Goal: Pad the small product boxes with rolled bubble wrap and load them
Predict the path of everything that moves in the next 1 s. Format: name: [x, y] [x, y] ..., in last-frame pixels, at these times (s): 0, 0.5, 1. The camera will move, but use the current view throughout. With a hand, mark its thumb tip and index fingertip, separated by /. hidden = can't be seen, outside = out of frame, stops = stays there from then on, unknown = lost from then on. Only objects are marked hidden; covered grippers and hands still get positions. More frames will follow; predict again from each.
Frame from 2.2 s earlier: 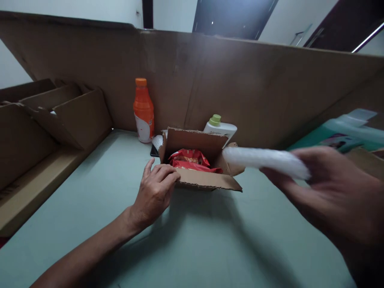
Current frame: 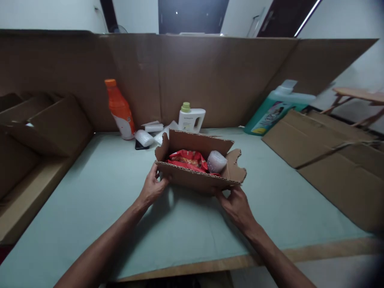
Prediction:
open cardboard box with red packets: [198, 164] [202, 159] [288, 146]
left hand: [170, 175]/[166, 161] [188, 174]/[178, 167] [266, 176]/[258, 157]
right hand: [213, 187]/[216, 184] [224, 191]/[234, 158] [282, 165]/[319, 159]

